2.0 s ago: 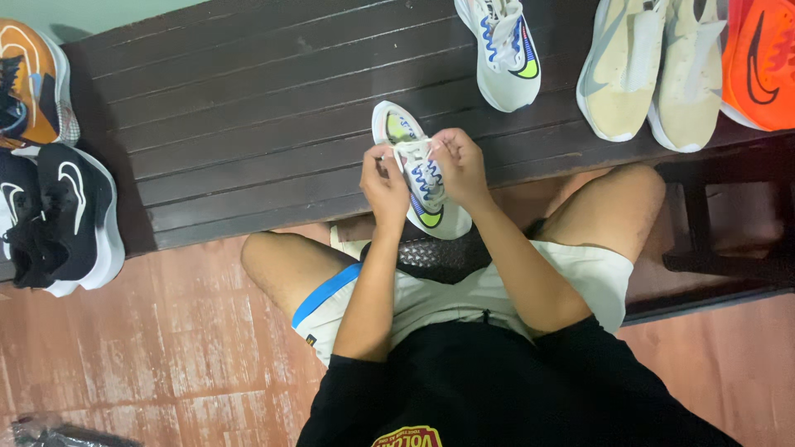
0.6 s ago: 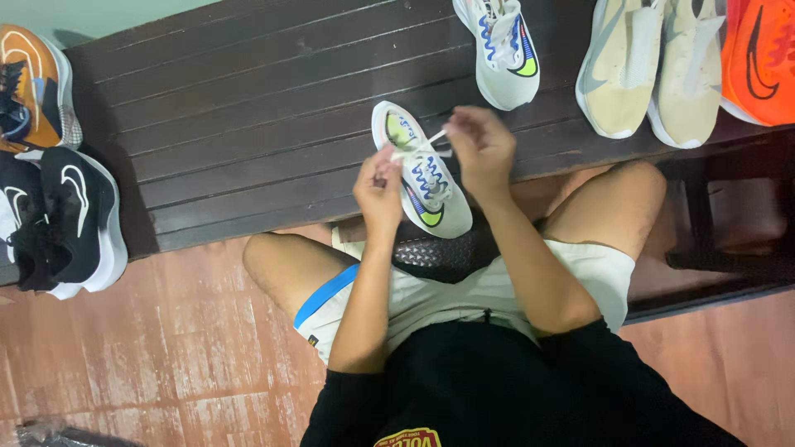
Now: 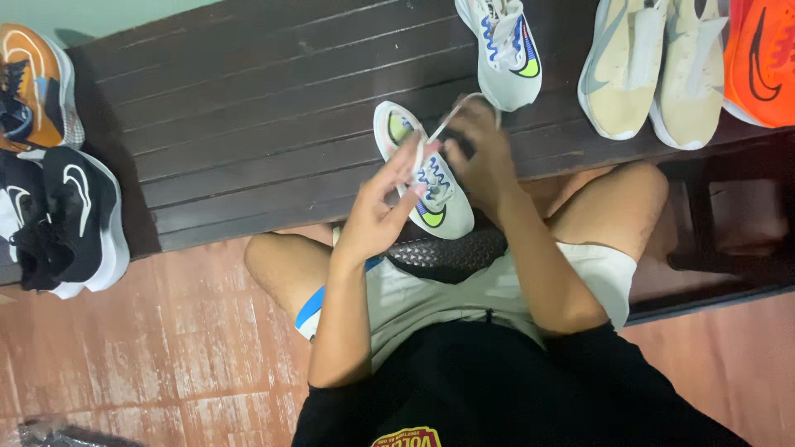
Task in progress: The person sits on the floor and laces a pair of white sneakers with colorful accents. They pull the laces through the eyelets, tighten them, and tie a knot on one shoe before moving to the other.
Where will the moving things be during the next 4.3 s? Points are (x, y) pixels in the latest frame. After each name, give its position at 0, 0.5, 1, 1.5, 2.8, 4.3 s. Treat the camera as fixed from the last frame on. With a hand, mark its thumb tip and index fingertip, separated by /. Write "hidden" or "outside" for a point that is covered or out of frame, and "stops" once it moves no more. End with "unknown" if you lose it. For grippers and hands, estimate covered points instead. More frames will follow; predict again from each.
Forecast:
white shoelace: (425, 151) (417, 166) (431, 154) (431, 158) (427, 163) (419, 178)
left hand: (418, 187)/(414, 131) (418, 175)/(420, 154) (380, 166)/(381, 166) (398, 156)/(390, 125) (351, 162)/(356, 149) (430, 196)/(419, 203)
right hand: (449, 145)/(457, 118) (418, 166)/(414, 161) (485, 131)/(484, 129) (457, 142)/(460, 140) (524, 130)/(522, 121) (429, 183)/(425, 152)

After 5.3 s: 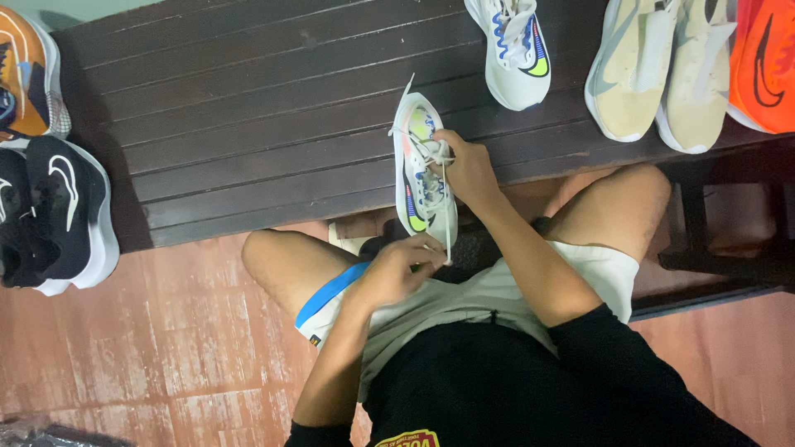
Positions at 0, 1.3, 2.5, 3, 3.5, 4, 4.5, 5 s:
white shoelace: (437, 184) (426, 182) (421, 196) (435, 191) (435, 191) (441, 187) (438, 193) (433, 192)
left hand: (431, 260)/(444, 262) (417, 176)/(409, 145) (419, 171)/(409, 141) (420, 172)/(408, 140) (406, 184)/(410, 149) (435, 183)/(437, 164) (440, 226)/(439, 217) (448, 231)/(440, 228)
right hand: (433, 163)/(433, 136) (426, 177)/(425, 172) (429, 264)/(409, 256) (433, 151)/(440, 119) (443, 147)/(440, 126) (440, 148)/(439, 127) (447, 136)/(441, 120) (434, 142)/(448, 114)

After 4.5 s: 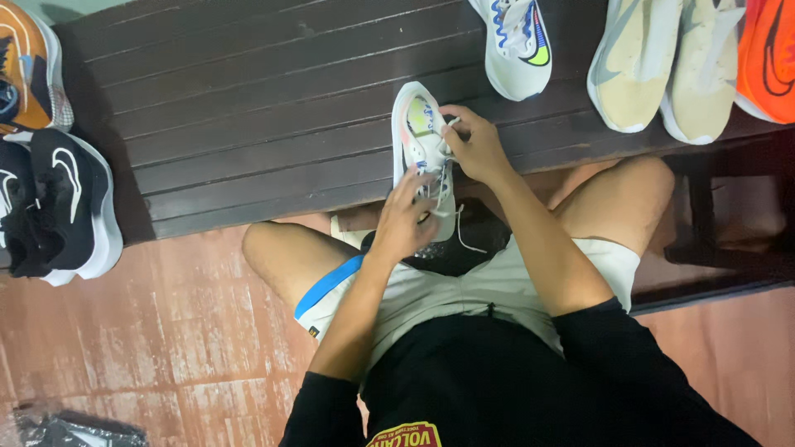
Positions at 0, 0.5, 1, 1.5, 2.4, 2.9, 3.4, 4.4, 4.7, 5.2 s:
white shoelace: (435, 186) (430, 186) (418, 188) (416, 203) (431, 190) (412, 184) (419, 185) (424, 208) (428, 222) (423, 222)
left hand: (437, 220)/(435, 211) (444, 225)/(437, 223) (368, 197)/(379, 217) (394, 250)/(400, 250) (422, 153)/(407, 133) (399, 162)/(401, 148) (398, 159)/(397, 148) (404, 153)/(397, 149) (405, 148)/(395, 150) (405, 159)/(399, 154)
right hand: (444, 129)/(438, 113) (429, 135)/(444, 106) (445, 137)/(457, 93) (449, 135)/(452, 105) (436, 147)/(436, 116) (416, 169)/(400, 155) (409, 182)/(407, 170) (445, 257)/(436, 255) (438, 285)/(430, 287) (423, 269)/(428, 268)

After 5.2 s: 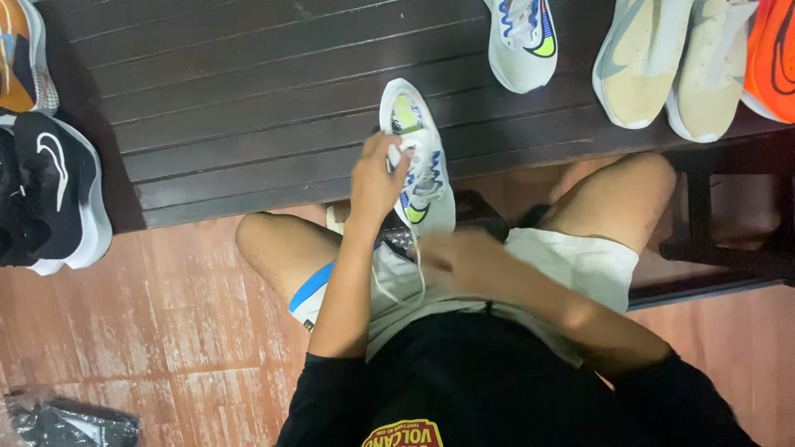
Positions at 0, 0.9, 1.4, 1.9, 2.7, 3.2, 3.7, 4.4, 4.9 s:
white shoelace: (421, 217) (426, 176) (445, 162) (465, 157) (453, 164) (426, 179) (420, 177) (408, 167) (400, 174)
left hand: (404, 152)/(398, 147) (413, 184)/(405, 176) (417, 183)/(408, 178) (419, 184)/(412, 175) (419, 182)/(418, 170) (401, 173)/(388, 180) (412, 189)/(405, 150) (333, 166)/(335, 167) (261, 177)/(220, 174)
right hand: (421, 266)/(426, 265) (437, 167)/(438, 173) (511, 135)/(507, 150) (603, 119)/(588, 126) (471, 158)/(492, 123) (452, 144)/(450, 133) (448, 142)/(450, 130) (446, 146)/(452, 134) (445, 148)/(451, 132)

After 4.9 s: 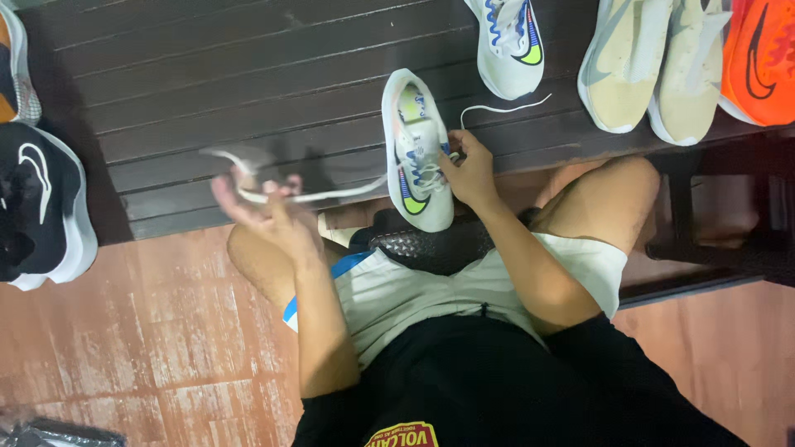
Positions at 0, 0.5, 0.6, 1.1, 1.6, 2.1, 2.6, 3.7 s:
white shoelace: (397, 179) (416, 169) (422, 170) (426, 172) (423, 181) (426, 172) (414, 175) (422, 177)
left hand: (258, 184)/(217, 181) (402, 190)/(396, 166) (424, 187)/(425, 161) (422, 197)/(423, 189) (426, 217)/(405, 222) (433, 173)/(429, 167) (380, 198)/(381, 198) (413, 187)/(415, 185)

